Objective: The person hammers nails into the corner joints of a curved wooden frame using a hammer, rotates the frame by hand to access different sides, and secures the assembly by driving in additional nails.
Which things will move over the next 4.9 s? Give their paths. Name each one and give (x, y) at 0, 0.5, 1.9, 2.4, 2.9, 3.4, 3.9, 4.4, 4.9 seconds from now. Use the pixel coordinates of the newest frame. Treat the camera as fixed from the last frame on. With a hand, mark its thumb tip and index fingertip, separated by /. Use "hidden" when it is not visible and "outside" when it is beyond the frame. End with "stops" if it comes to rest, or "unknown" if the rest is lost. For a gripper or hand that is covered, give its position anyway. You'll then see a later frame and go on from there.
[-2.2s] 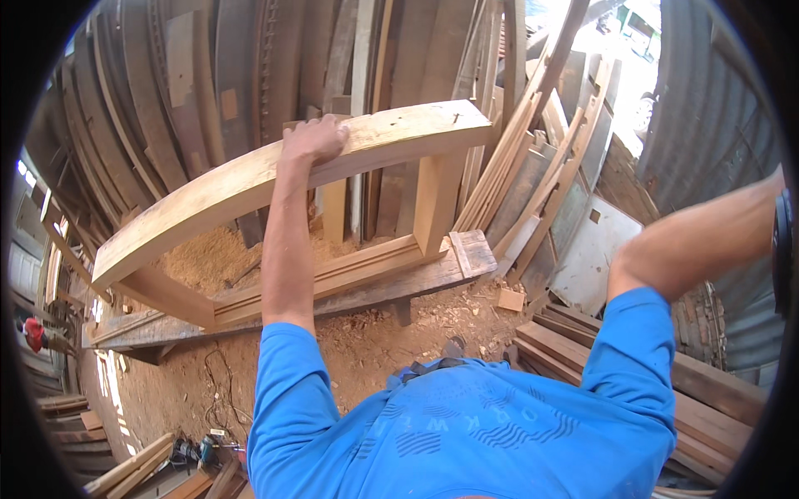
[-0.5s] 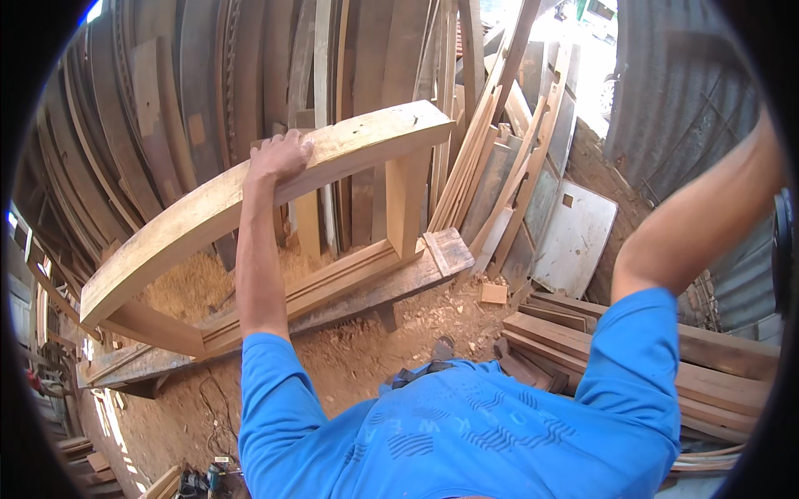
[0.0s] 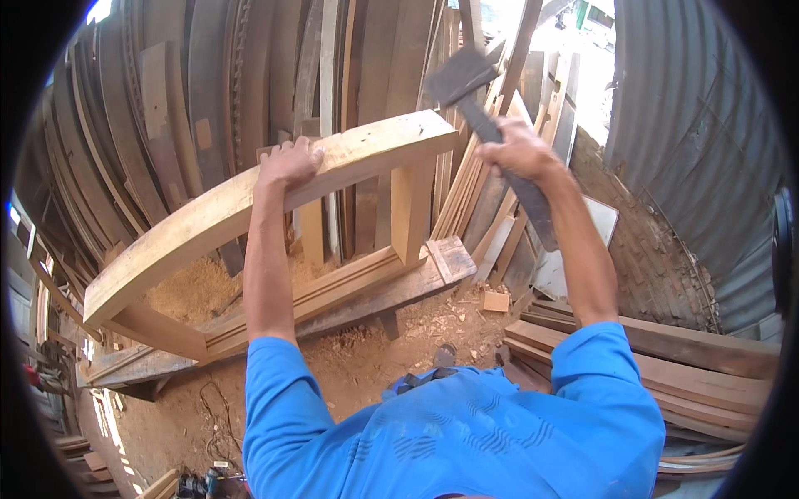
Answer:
dark square-headed hammer: (489, 135) hidden (686, 89) (478, 153) (504, 118) (535, 76) (477, 142) (516, 25) (518, 84)
right hand: (482, 150)/(488, 146) (613, 2)/outside (614, 27)/outside (481, 168)/(487, 166) outside (520, 85)/(522, 63) (488, 140)/(495, 129) outside (482, 65)/(487, 66)

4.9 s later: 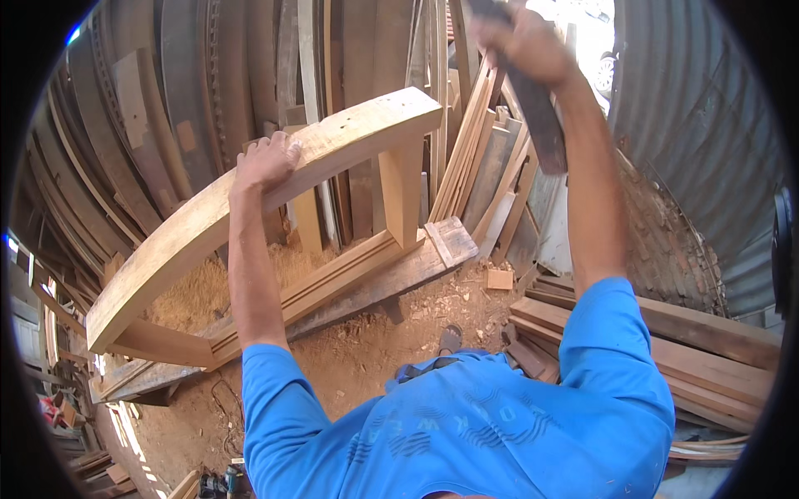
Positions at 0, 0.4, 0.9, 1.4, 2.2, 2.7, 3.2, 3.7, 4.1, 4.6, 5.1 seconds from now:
wooden frame: (215, 206) (219, 202) (271, 182) (278, 160) (346, 147) (344, 148) (309, 151) (305, 148) (307, 150) (313, 147) (300, 167)
dark square-headed hammer: (514, 56) (472, 129) (488, 253) (462, 260) (444, 273) stops
left hand: (295, 145)/(281, 137) (298, 143)/(285, 133) (303, 135)/(291, 131) (377, 101)/(365, 108) (373, 98)/(362, 109) (379, 97)/(363, 111) (386, 101)/(367, 115) (383, 101)/(366, 115) (390, 101)/(375, 115) (401, 103)/(376, 119) (404, 108)/(375, 119)
right hand: (472, 35)/(478, 36) (473, 149)/(477, 138) (472, 258)/(473, 261) (447, 263)/(450, 272) (434, 279)/(444, 280) (407, 163)/(402, 141) (392, 168)/(383, 158) (394, 166)/(384, 161) (393, 163)/(392, 160) (396, 143)/(379, 152) (378, 125)/(372, 126)

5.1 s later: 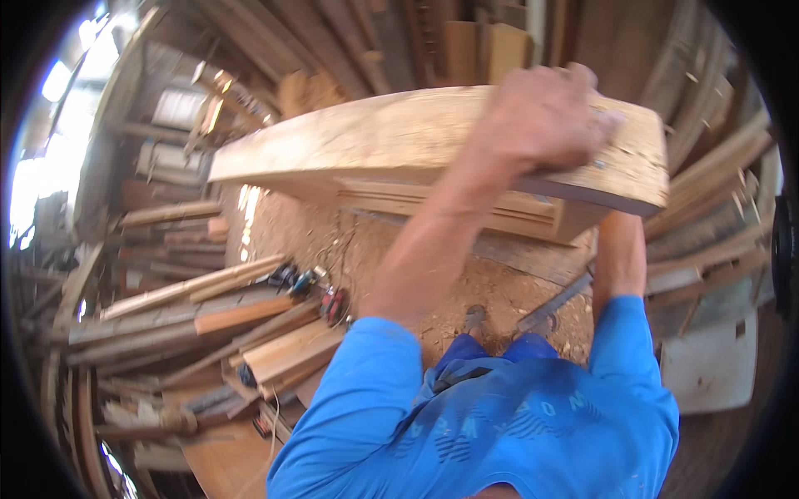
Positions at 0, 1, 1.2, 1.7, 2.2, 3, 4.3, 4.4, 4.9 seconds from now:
wooden frame: (418, 131) (402, 110) (372, 115) (417, 88) (431, 79) (350, 119) (467, 103) (465, 103) (357, 113)
dark-handled chisel: hidden (695, 249) (761, 240) (689, 58) (699, 57) hidden (735, 89) (737, 90) (733, 80)
left hand: (610, 116)/(566, 100) (578, 98)/(554, 61) (542, 130)/(526, 71) (362, 240)/(370, 207) (271, 193)/(288, 172) (237, 182)/(243, 155) (304, 200)/(309, 203) (296, 205)/(304, 205) (274, 169)/(267, 162)
right hand: (596, 90)/(590, 86) (662, 268)/(659, 265) (731, 228)/(725, 204) (698, 117)/(714, 109) (708, 119)/(726, 116) (740, 148)/(761, 163) stops

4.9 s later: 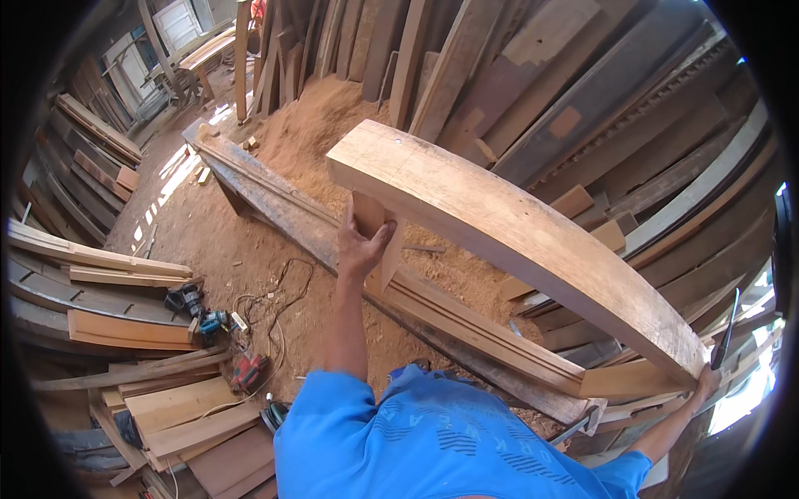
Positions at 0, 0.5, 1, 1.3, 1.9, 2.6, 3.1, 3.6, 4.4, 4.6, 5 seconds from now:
wooden frame: (531, 237) (536, 215) (547, 209) (544, 218) (550, 214) (561, 206) (555, 205) (571, 248) (619, 252) (669, 228) (763, 294)
dark-handled chisel: (725, 337) (728, 330) (721, 314) (730, 294) (685, 242) (662, 231) (661, 233) (666, 264) (707, 400) (704, 411) (710, 416)
left hand: (392, 225)/(370, 199) (394, 249)/(375, 231) (401, 235)/(382, 219) (399, 241)/(380, 225) (405, 217)/(378, 206) (376, 272)/(356, 260) (445, 253)/(465, 242) (382, 195)/(392, 150) (366, 103)/(368, 58) outside unknown
right hand: (710, 364)/(715, 368) (711, 359)/(715, 361) (710, 349)/(716, 350) (709, 306)/(710, 320) (676, 272)/(679, 285) (660, 256)/(665, 260) (663, 262)/(669, 263) (663, 294)/(672, 293) (698, 386)/(693, 386) (694, 383)/(691, 382) (696, 415)/(712, 404)

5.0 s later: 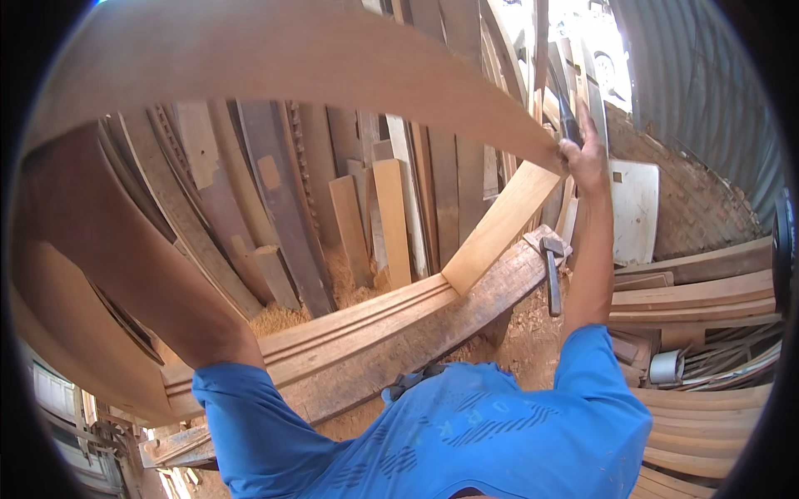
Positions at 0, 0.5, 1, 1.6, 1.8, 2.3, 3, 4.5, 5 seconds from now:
wooden frame: (337, 56) outside outside (613, 87) (643, 112) (600, 128) (506, 253) (453, 349) (442, 349)
dark-handled chisel: (566, 115) (574, 45) (588, 49) (646, 105) (668, 134) (624, 166) hidden (451, 387) (448, 385)
right hand: (555, 136)/(553, 111) (548, 122)/(568, 69) (568, 107)/(578, 79) (610, 127)/(614, 106) (633, 150)/(638, 139) (598, 165)/(598, 153) (489, 301)/(488, 299) (444, 371)/(443, 371) (443, 364)/(442, 368)

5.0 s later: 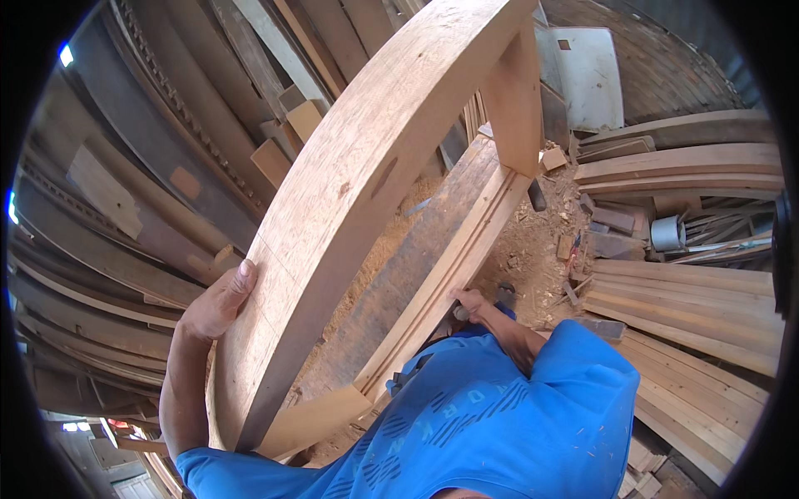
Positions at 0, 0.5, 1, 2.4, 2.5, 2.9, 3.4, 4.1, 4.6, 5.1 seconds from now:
wooden frame: (443, 281) (432, 282) (423, 268) (454, 231) stops
dark square-headed hammer: (536, 193) (536, 193) (536, 193) (536, 193) (536, 193) (536, 193) (561, 131) (626, 52) (626, 52) (621, 41)
dark-handled chisel: (461, 312) (447, 307) (476, 288) (569, 184) (567, 199) (535, 177) (526, 97) (500, 119) (500, 120) (500, 126)
left hand: (246, 262)/(279, 269) (226, 231)/(260, 243) (280, 196)/(303, 225) (544, 200)/(532, 157) (555, 215)/(552, 169) (541, 187)/(521, 174) (544, 103)/(536, 96) (510, 122)/(502, 115) (509, 122)/(504, 118) (510, 129)/(506, 126)
right hand: (449, 292)/(450, 295) (435, 291)/(433, 293) (462, 272)/(461, 276) (595, 184)/(575, 181) (585, 192)/(568, 190) (533, 181)/(539, 178) (551, 171)/(550, 177) (606, 89)/(602, 86) (608, 87)/(605, 83) (587, 74)/(586, 67)

